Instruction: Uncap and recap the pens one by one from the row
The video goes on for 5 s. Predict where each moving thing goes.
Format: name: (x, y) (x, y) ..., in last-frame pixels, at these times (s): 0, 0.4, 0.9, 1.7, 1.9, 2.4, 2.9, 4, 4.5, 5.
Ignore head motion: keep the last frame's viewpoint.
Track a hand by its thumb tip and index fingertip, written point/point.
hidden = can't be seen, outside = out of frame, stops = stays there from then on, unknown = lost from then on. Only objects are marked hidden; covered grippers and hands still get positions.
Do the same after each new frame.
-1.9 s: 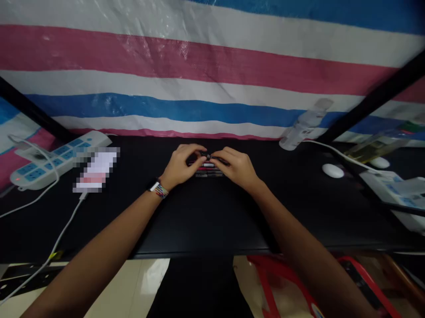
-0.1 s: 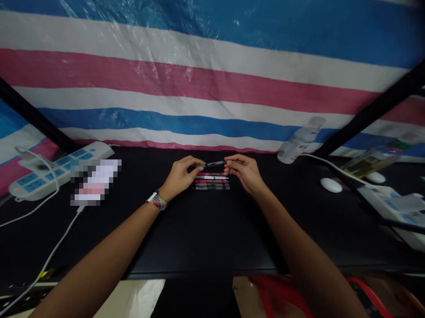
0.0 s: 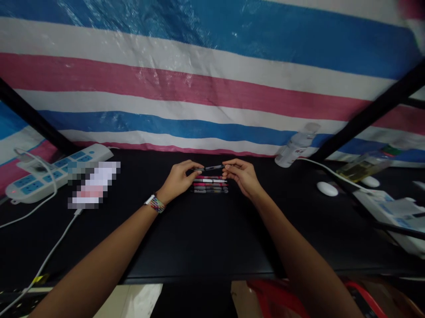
black and clear pen: (211, 168) (212, 170) (210, 169) (210, 163) (209, 164) (217, 158) (219, 158) (223, 157) (223, 158) (210, 164)
left hand: (201, 170)/(205, 168) (204, 173)/(206, 171) (203, 168)/(202, 178) (198, 162)/(197, 164) (197, 160)/(196, 165) (190, 158)/(189, 155) (189, 158)/(188, 156) (189, 158)/(188, 155) (189, 158)/(188, 155) (198, 160)/(195, 171)
right hand: (223, 165)/(223, 163) (224, 163)/(223, 164) (222, 165)/(221, 165) (225, 161)/(226, 161) (226, 160)/(227, 161) (231, 159)/(232, 158) (234, 158)/(234, 157) (239, 160)/(238, 158) (239, 159)/(239, 158) (226, 162)/(227, 161)

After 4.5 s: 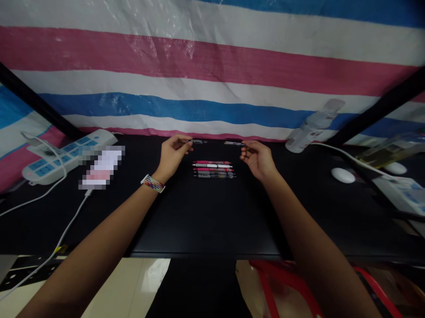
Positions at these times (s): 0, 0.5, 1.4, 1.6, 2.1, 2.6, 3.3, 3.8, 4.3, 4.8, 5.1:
black and clear pen: (228, 142) (215, 149) (215, 149) (216, 150) (217, 147) (219, 146) (220, 145) (220, 147) (218, 145) stops
left hand: (192, 143)/(191, 140) (202, 145)/(199, 156) (202, 146)/(204, 143) (205, 152)/(205, 152) (205, 150)/(205, 146) (205, 150)/(204, 145) (208, 151)/(206, 147) (208, 152)/(207, 149) (207, 151)/(205, 148) (205, 150)/(205, 148) (204, 147)/(203, 149)
right hand: (246, 143)/(245, 143) (231, 146)/(232, 145) (230, 147)/(231, 147) (230, 147)/(232, 148) (236, 143)/(227, 141) (235, 139)/(230, 138) (239, 137)/(231, 138) (235, 140)/(232, 137) (231, 145)/(230, 136) (234, 142)/(231, 139) (233, 142)/(229, 140)

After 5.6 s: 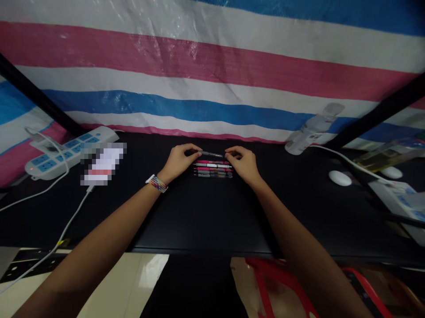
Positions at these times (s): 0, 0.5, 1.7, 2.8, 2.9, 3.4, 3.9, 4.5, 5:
black and clear pen: (212, 155) (212, 160) (215, 163) stops
black and clear pen: (213, 175) (213, 175) (213, 175) (213, 175) (213, 175) (208, 182) (209, 181) (207, 185) (217, 160)
left hand: (201, 153)/(203, 152) (201, 158)/(202, 160) (205, 152)/(209, 156) (201, 151)/(205, 157) (201, 151)/(205, 157) (201, 152)/(205, 157) (202, 152)/(205, 158) (202, 153)/(206, 159) (211, 155)/(214, 156)
right hand: (226, 154)/(224, 153) (225, 159)/(220, 161) (226, 152)/(219, 155) (205, 174)/(209, 184) (205, 176)/(208, 185) (202, 178)/(209, 187) (203, 177)/(209, 184) (204, 184)/(203, 185) (214, 160)/(209, 159)

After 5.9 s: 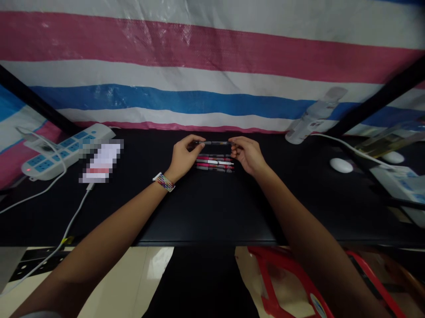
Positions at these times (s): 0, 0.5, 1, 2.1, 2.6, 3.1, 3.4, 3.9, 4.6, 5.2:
black and clear pen: (215, 143) (214, 143) (215, 142) (214, 142) (214, 141) (214, 140) (220, 138) (224, 138) (226, 138) (214, 141)
left hand: (203, 144)/(205, 141) (201, 144)/(203, 142) (207, 146)/(210, 142) (203, 137)/(199, 143) (206, 140)/(201, 141) (199, 134)/(195, 148) (195, 138)/(194, 135) (195, 139)/(194, 135) (194, 139)/(193, 136) (201, 141)/(199, 142)
right hand: (230, 139)/(230, 140) (227, 142)/(228, 142) (228, 141)/(228, 141) (229, 139)/(230, 138) (230, 140)/(230, 137) (231, 139)/(232, 137) (236, 138)/(237, 135) (239, 137)/(240, 136) (242, 136)/(242, 136) (229, 141)/(231, 139)

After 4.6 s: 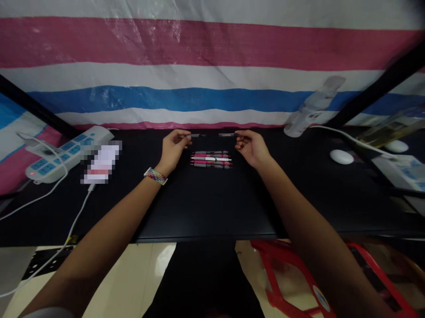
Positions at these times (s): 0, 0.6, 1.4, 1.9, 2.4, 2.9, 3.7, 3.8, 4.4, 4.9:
black and clear pen: (222, 134) (211, 138) (209, 140) (208, 141) (211, 140) (212, 136) stops
left hand: (191, 137)/(190, 134) (198, 139)/(196, 140) (195, 136)/(195, 134) (196, 142)/(198, 136) (200, 142)/(200, 139) stops
right hand: (238, 132)/(239, 132) (225, 137)/(227, 136) (225, 138)/(227, 136) (224, 138)/(226, 137) (226, 138)/(227, 137) (234, 129)/(225, 129) (230, 132)/(227, 124) (232, 128)/(229, 125) (229, 128)/(228, 127) (231, 129)/(225, 125)

